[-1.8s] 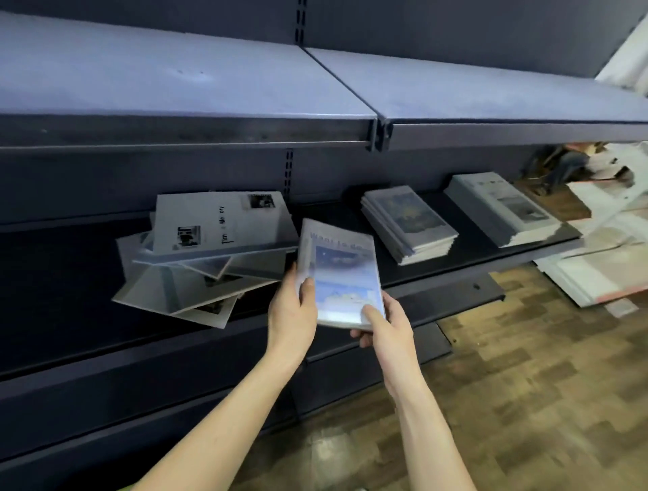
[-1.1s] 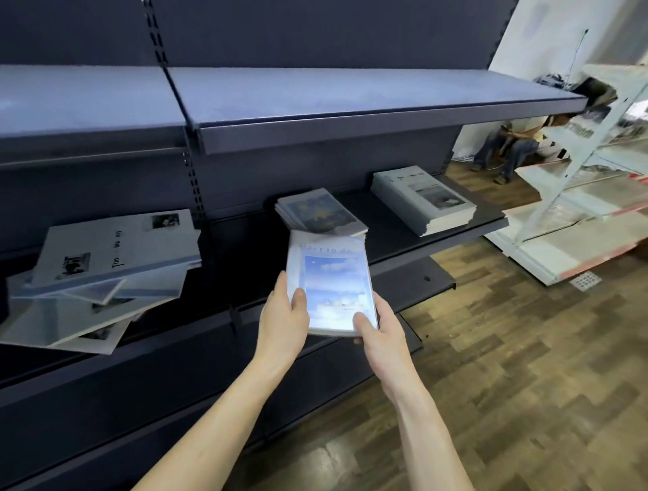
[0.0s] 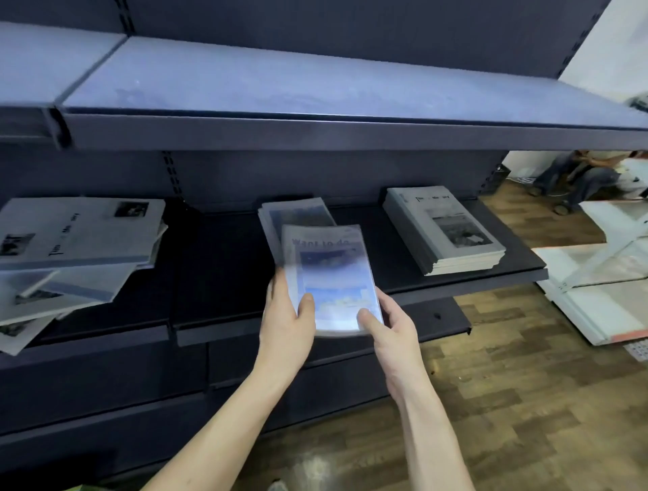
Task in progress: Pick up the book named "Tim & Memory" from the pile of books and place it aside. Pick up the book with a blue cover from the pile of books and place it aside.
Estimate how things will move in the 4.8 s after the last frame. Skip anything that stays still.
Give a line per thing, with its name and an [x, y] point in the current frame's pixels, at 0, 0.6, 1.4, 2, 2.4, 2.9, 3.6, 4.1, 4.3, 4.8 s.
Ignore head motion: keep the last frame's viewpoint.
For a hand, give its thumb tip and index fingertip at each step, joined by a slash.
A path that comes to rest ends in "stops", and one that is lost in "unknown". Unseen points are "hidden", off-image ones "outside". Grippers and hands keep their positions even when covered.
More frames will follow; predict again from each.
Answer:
blue "Want to do" book: [329, 280] [312, 240] [307, 229] stops
left hand: [305, 294]/[289, 261] [298, 252]/[272, 222] [309, 238]/[287, 214] [310, 246]/[286, 223] [286, 279]/[262, 259] [196, 338]/[161, 316] [1, 422]/outside outside outside [5, 309]/outside
right hand: [360, 316]/[360, 286] [341, 259]/[342, 238] [337, 243]/[346, 221] [345, 239]/[348, 217] [322, 266]/[316, 240] [235, 323]/[228, 286] [39, 411]/[38, 368] [37, 307]/[36, 277] [64, 289]/[66, 255] [99, 284]/[86, 254]

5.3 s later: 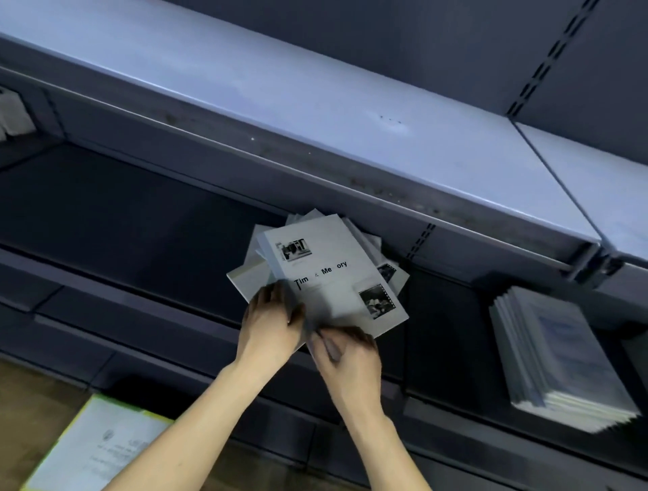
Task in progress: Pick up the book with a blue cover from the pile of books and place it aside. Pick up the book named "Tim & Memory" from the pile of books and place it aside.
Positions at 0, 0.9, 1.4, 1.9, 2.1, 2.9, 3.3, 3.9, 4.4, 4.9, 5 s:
grey "Time & Memory" book: [331, 275] [345, 311] [455, 369] outside outside outside outside outside outside outside outside
left hand: [299, 304]/[283, 285] [299, 316]/[296, 278] [356, 343]/[366, 309] [507, 460]/[516, 415] outside/[589, 466] outside outside outside outside outside outside
right hand: [317, 335]/[319, 336] [376, 362]/[377, 348] [491, 457]/[478, 443] outside outside outside outside outside outside outside outside

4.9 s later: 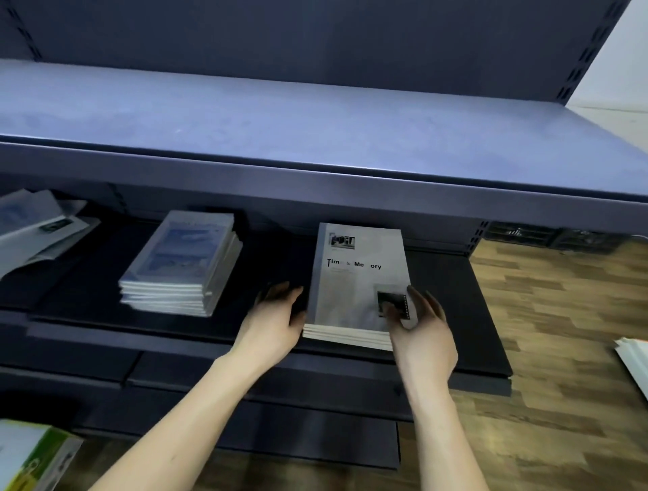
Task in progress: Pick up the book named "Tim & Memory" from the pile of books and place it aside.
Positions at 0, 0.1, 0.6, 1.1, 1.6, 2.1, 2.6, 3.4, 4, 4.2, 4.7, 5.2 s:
grey "Time & Memory" book: [361, 276] [360, 276] [329, 274] stops
blue "Want to do" book: [22, 213] [22, 213] [22, 213] [22, 213] [22, 213] [22, 213] [18, 220] [28, 243] [55, 279] [64, 277] [119, 310] [158, 301]
left hand: [305, 308]/[300, 280] [297, 309]/[294, 279] [178, 325]/[173, 294] outside outside outside outside outside outside outside [17, 314]/[47, 283] [51, 324]/[75, 296]
right hand: [389, 303]/[408, 286] [375, 299]/[389, 280] [212, 319]/[230, 279] [7, 367]/[41, 315] outside outside outside outside outside/[17, 285] outside/[11, 291] [54, 357]/[76, 333] [125, 339]/[140, 321]

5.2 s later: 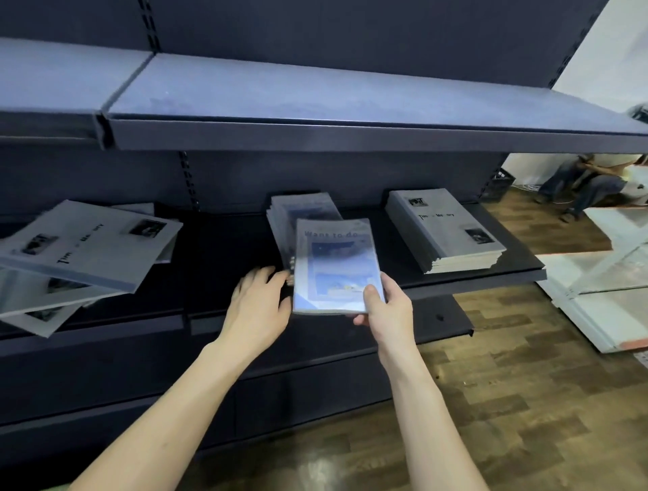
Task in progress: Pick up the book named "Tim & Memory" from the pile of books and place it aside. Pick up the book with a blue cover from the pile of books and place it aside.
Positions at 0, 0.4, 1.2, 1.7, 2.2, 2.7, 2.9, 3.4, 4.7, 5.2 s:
blue "Want to do" book: [337, 266] [331, 241] [313, 223] stops
grey "Time & Memory" book: [91, 244] [91, 244] [91, 244] [91, 244] [91, 244] [91, 244] [91, 244] [96, 244] [123, 274] [186, 264]
left hand: [286, 297]/[287, 273] [286, 265]/[287, 240] [285, 240]/[286, 233] [268, 266]/[258, 244] [199, 303]/[178, 279] [99, 325]/[81, 297] [61, 327]/[49, 298] [40, 320]/[35, 295] [39, 308]/[41, 291] [98, 293]/[104, 272]
right hand: [371, 286]/[369, 273] [363, 251]/[356, 248] [339, 230]/[345, 217] [290, 257]/[293, 238] [216, 292]/[215, 263] [121, 318]/[129, 287] [100, 323]/[114, 293] [107, 281]/[116, 260] [159, 278]/[160, 264] [227, 279]/[223, 264]

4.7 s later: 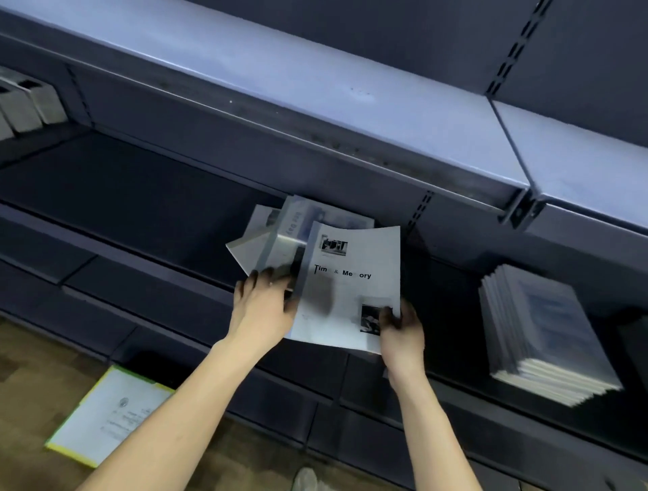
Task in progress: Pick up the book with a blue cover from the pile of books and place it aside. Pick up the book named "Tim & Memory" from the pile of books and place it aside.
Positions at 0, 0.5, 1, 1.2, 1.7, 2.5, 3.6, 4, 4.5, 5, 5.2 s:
grey "Time & Memory" book: [347, 286] [425, 316] [602, 416] outside outside outside outside outside stops
left hand: [293, 295]/[295, 277] [348, 310]/[353, 288] [508, 389]/[507, 353] [582, 445]/[572, 402] outside outside outside outside/[635, 383] [519, 414]/[481, 375] [384, 416]/[355, 374] [344, 386]/[321, 349]
right hand: [385, 311]/[386, 295] [470, 358]/[474, 341] outside outside outside outside outside outside [545, 413]/[524, 365] [406, 405]/[401, 355] [367, 371]/[366, 332]

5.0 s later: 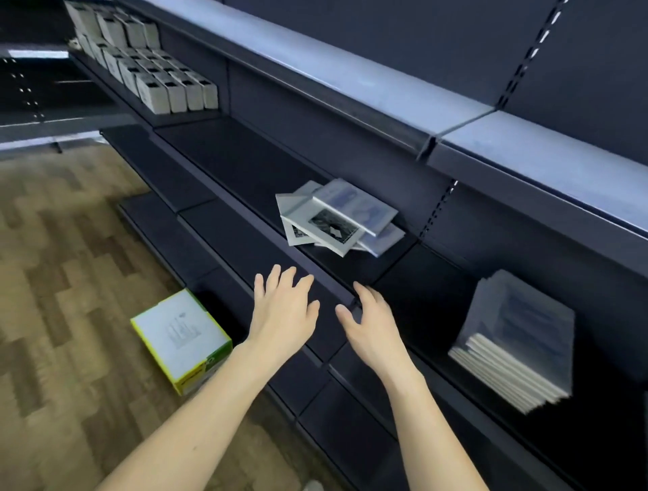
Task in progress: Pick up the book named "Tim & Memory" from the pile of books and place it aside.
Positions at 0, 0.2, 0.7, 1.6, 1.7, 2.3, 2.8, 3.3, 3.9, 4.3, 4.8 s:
blue "fine" cloud-cover book: [354, 206] [354, 206] [357, 204] [338, 237] [335, 246] [344, 255] [354, 267] [437, 307] [551, 401] [546, 381] [536, 341]
left hand: [316, 294]/[309, 266] [301, 274]/[297, 249] [298, 224]/[300, 209] [296, 214]/[300, 188] [296, 218]/[305, 196] [307, 237]/[314, 225] [325, 240]/[333, 233] [370, 272]/[386, 259] [449, 351]/[468, 327] [453, 366]/[465, 334] [469, 334]/[480, 308]
right hand: [340, 304]/[356, 281] [327, 284]/[341, 265] [344, 226]/[364, 210] [369, 256]/[363, 250] [367, 254]/[377, 253] [350, 249]/[370, 257] [362, 282]/[373, 271] [431, 340]/[464, 330] [569, 462]/[596, 447] [585, 439]/[610, 421] [572, 373]/[586, 357]

